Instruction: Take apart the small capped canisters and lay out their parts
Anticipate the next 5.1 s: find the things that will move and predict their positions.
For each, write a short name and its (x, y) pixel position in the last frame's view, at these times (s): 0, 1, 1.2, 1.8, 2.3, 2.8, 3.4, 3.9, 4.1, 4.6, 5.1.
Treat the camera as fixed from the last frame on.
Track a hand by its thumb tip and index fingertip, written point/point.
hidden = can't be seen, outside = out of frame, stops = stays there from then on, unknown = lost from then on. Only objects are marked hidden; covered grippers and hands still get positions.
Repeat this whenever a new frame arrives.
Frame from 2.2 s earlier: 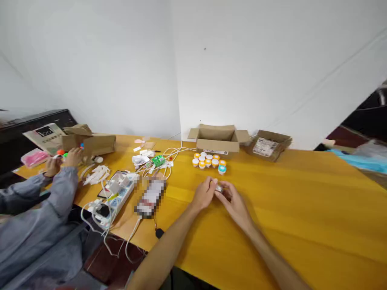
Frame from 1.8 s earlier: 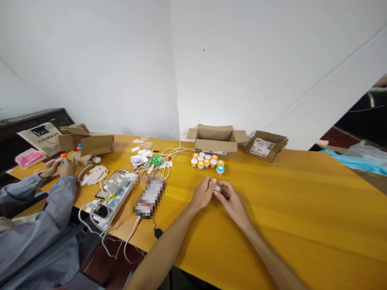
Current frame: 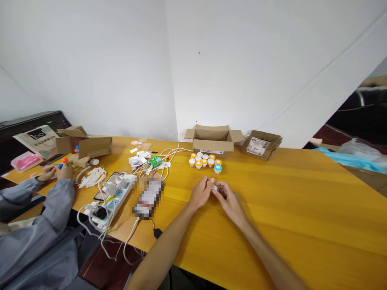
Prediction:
orange canister body: (209, 183) hidden hidden hidden (204, 182) (201, 180) (208, 183) (213, 183) (214, 185) (216, 186) (217, 186)
clear plastic cap: (218, 189) (218, 189) (218, 189) (218, 189) (221, 188) (238, 188) (239, 182) stops
left hand: (212, 179)/(213, 186) (214, 178)/(212, 187) (213, 179)/(213, 187) (212, 179)/(213, 186) (211, 176)/(207, 186) (208, 174)/(205, 184) (215, 179)/(214, 185) (216, 181)/(216, 185) (216, 179)/(214, 187) (218, 181)/(217, 189) (219, 183)/(219, 184)
right hand: (213, 189)/(213, 187) (211, 190)/(213, 186) (214, 187)/(211, 185) (212, 189)/(212, 186) (214, 189)/(214, 186) (234, 187)/(233, 187) (213, 186)/(210, 184) (216, 186)/(216, 186) (214, 187)/(216, 186) (217, 186)/(216, 183) (217, 186)/(215, 183)

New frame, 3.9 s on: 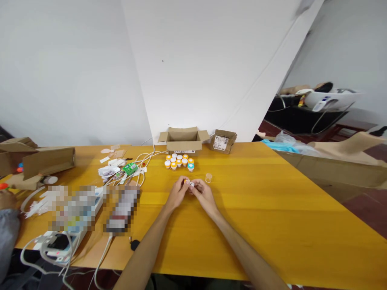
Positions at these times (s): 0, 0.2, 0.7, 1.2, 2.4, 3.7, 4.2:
orange canister body: (187, 183) (188, 184) (190, 185) (191, 185) (195, 185) (195, 186) (194, 192)
right hand: (189, 185)/(190, 185) (188, 186)/(190, 185) (190, 185)/(190, 182) (190, 184)/(189, 183) (189, 186)/(187, 182) (189, 187)/(187, 184) (191, 194)/(192, 189)

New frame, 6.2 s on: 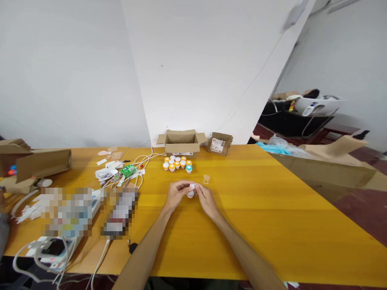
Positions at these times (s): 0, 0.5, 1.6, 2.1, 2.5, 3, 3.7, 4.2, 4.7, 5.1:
clear plastic cap: (206, 180) (206, 180) (187, 183) hidden hidden hidden hidden (187, 184) stops
small white patterned disc: (192, 186) (192, 185) (179, 179) (189, 183) stops
left hand: (195, 189)/(194, 184) (195, 188)/(194, 184) (181, 180)/(179, 178) (192, 187)/(189, 183) (192, 187)/(190, 183) (192, 187)/(191, 183) (191, 188)/(191, 182) (179, 185)/(181, 184) (188, 183)/(189, 184) (191, 187)/(189, 184)
right hand: (194, 184)/(191, 192) (194, 183)/(192, 191) (187, 185)/(183, 178) (190, 182)/(191, 190) (192, 181)/(192, 191) (193, 181)/(191, 192) (192, 181)/(193, 193) (193, 182)/(192, 189) (190, 185)/(187, 185) (190, 185)/(186, 187)

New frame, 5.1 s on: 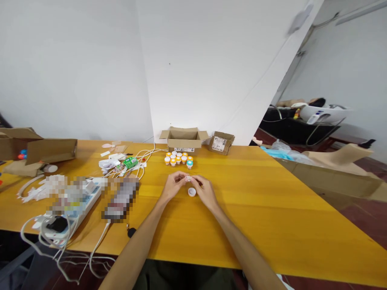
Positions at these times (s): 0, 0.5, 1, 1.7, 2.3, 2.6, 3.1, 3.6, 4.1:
left hand: (191, 179)/(189, 178) (193, 182)/(193, 179) (192, 182)/(192, 178) (178, 181)/(182, 180) (189, 181)/(189, 182) (184, 178)/(184, 179) (180, 182)/(183, 180) (176, 178)/(179, 176) (178, 178)/(181, 177)
right hand: (189, 178)/(186, 180) (192, 177)/(192, 186) (191, 177)/(188, 187) (189, 179)/(188, 186) (187, 181)/(184, 184) (190, 179)/(187, 183) (196, 178)/(192, 181) (172, 162)/(170, 155) (172, 164)/(171, 161)

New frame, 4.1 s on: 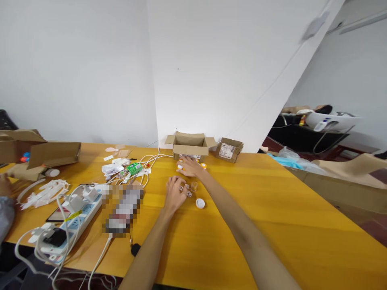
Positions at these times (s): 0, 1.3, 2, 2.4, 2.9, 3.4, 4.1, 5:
white round lid: (200, 203) (200, 197) (202, 196) (201, 196) (200, 195) (186, 184) (198, 188) (178, 182)
bunch of small capped canisters: (192, 167) (223, 172) stops
left hand: (184, 187)/(187, 185) (193, 188)/(197, 189) (205, 197)/(204, 196) (205, 195)/(202, 197) (202, 192)/(202, 196) (185, 175)/(187, 188) (198, 184)/(196, 192) (178, 183)/(178, 180)
right hand: (177, 171)/(176, 167) (197, 202)/(198, 199) (201, 200)/(198, 195) (201, 201)/(198, 196) (199, 201)/(198, 196) (198, 202)/(198, 197) (202, 195)/(199, 189) (202, 204)/(199, 201)

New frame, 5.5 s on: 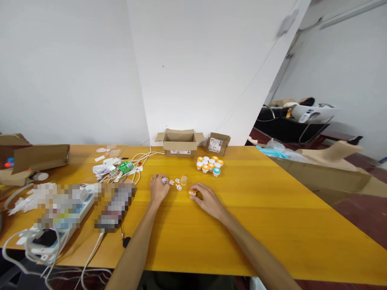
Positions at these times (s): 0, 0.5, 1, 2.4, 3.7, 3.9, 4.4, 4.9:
left hand: (165, 182)/(167, 179) (165, 182)/(168, 181) (189, 188)/(192, 189) (186, 195)/(189, 194) (174, 191)/(180, 191) (183, 191)/(188, 190) (190, 192)/(194, 193) (188, 191)/(191, 193)

